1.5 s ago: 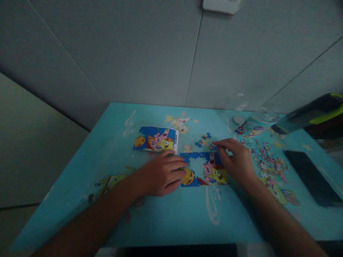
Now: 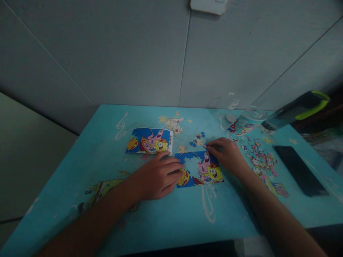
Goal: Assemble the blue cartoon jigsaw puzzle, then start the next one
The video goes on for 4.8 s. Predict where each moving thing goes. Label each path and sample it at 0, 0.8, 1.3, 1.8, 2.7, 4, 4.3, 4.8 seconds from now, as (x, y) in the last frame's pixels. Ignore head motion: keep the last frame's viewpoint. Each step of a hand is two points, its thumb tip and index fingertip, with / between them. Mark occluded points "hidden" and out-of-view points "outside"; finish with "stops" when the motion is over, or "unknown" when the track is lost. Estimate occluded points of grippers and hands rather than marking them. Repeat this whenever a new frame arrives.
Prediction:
blue and pink jigsaw piece: (206, 147) (202, 153) (201, 155) (200, 159) (199, 160) (199, 160) (198, 158) (200, 157)
right hand: (209, 148)/(208, 147) (205, 158)/(200, 153) (204, 159)/(200, 157) (203, 163)/(201, 160) (202, 162)/(198, 163) (207, 166)/(199, 163) (202, 162)/(197, 158) (206, 159)/(199, 157)

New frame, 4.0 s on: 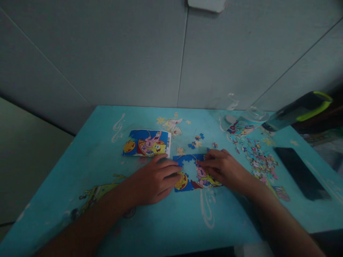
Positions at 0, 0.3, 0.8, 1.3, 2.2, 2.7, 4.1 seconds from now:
left hand: (173, 186)/(182, 181) (173, 185)/(183, 180) (174, 185)/(185, 179) (176, 183)/(185, 178) (197, 167)/(197, 161) (195, 165)/(195, 160) (196, 167)/(194, 165)

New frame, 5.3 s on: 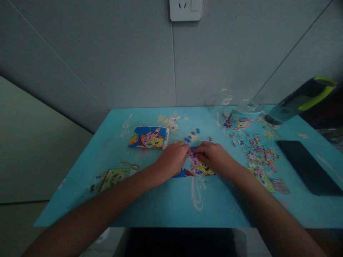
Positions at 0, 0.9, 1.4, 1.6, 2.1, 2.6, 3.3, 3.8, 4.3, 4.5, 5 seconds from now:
left hand: (189, 153)/(188, 154) (188, 153)/(190, 153) (193, 157)/(191, 150) (192, 156)/(192, 151) (189, 158)/(191, 151) (188, 160)/(188, 159) (190, 161)/(193, 158) stops
right hand: (199, 155)/(190, 153) (194, 157)/(187, 154) (194, 151)/(191, 151) (193, 153)/(190, 152) (197, 153)/(196, 155) (197, 155)/(195, 155) (198, 155)/(195, 155) (199, 155)/(196, 157) stops

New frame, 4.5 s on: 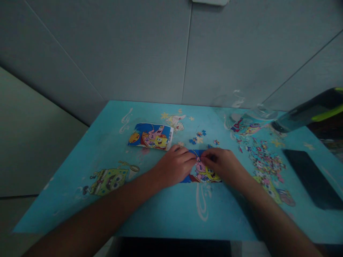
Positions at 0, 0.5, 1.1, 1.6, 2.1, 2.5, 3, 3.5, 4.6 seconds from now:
small multicolored jigsaw piece: hidden hidden hidden hidden hidden hidden (218, 149) (206, 151) (204, 155)
left hand: (194, 166)/(199, 162) (196, 167)/(199, 163) (196, 167)/(199, 163) (195, 167)/(199, 162) (195, 167)/(199, 163) (193, 166)/(200, 163) (190, 158)/(199, 155) (174, 149)/(182, 146) (175, 167)/(181, 163)
right hand: (204, 159)/(202, 161) (203, 159)/(202, 162) (203, 159)/(202, 161) (204, 164)/(200, 165) (218, 148)/(213, 147) (222, 149)/(222, 151) (220, 150)/(220, 151) (208, 153)/(205, 151) (206, 155)/(206, 158)

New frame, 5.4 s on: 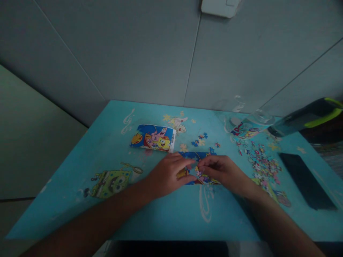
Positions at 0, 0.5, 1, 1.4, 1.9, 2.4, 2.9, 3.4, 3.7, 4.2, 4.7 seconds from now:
blue and red jigsaw piece: (218, 145) (218, 145) (218, 145) (218, 145) (218, 145) (218, 145) (218, 145) (218, 145) (217, 144) (214, 149) (198, 164)
left hand: (196, 180)/(196, 164) (197, 178)/(200, 164) (200, 185)/(196, 173) (200, 186)/(198, 173) (194, 190)/(199, 179) (194, 193)/(201, 179) (192, 189)/(202, 180) (195, 186)/(204, 179) (195, 187)/(204, 180) (194, 188)/(202, 182) (187, 175)/(191, 172)
right hand: (201, 168)/(199, 170) (203, 171)/(201, 171) (206, 159)/(205, 159) (207, 161)/(204, 161) (208, 158)/(206, 159) (209, 157)/(206, 160) (219, 151)/(215, 153) (225, 150)/(222, 147) (220, 147)/(218, 145) (217, 149)/(216, 150) (203, 165)/(197, 167)

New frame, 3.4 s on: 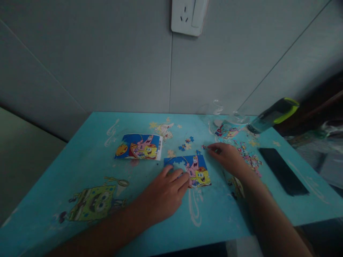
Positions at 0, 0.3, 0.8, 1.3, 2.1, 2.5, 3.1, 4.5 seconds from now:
blue and red jigsaw piece: (205, 147) (203, 147) (199, 151) (184, 168) (183, 164) (183, 162) (177, 170) (183, 171)
left hand: (184, 191)/(192, 183) (184, 192)/(192, 183) (181, 193)/(189, 186) (175, 181)/(179, 178) (179, 188)/(185, 183) (180, 188)/(185, 184) (177, 178)/(179, 173) (177, 185)/(185, 177)
right hand: (210, 151)/(208, 149) (206, 149)/(205, 147) (202, 151)/(202, 152) (190, 169)/(184, 171) (188, 166)/(184, 166) (190, 166)/(183, 164) (180, 174)/(178, 173) (189, 170)/(186, 170)

